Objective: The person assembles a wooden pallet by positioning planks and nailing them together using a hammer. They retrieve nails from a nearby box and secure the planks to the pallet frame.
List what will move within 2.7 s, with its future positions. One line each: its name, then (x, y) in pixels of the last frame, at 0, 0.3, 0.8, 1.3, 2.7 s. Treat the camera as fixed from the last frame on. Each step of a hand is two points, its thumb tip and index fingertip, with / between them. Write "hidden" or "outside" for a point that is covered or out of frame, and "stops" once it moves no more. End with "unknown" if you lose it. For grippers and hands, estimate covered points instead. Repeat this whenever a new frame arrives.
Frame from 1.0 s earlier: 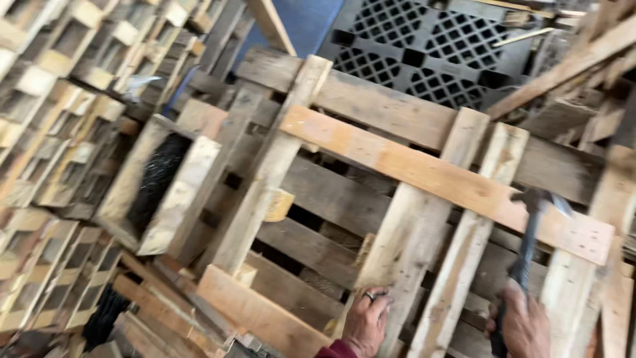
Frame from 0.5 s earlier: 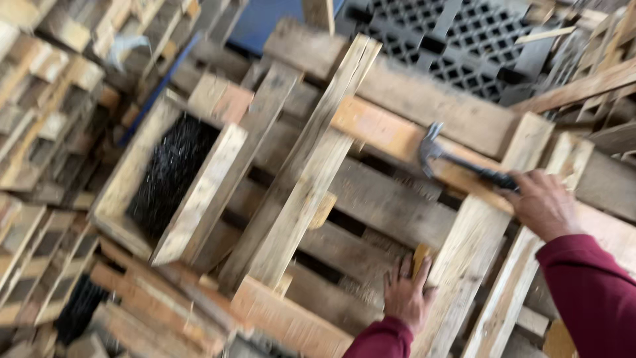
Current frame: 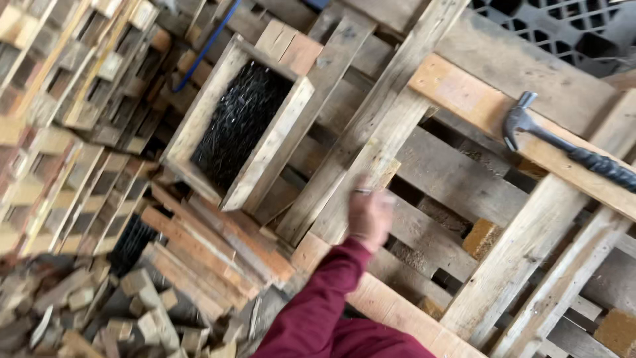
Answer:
left hand: (387, 198)/(387, 192) (349, 195)/(335, 192) (345, 195)/(330, 178) (382, 214)/(375, 188) outside
right hand: (415, 285)/(416, 251) (398, 315)/(401, 289) outside outside outside

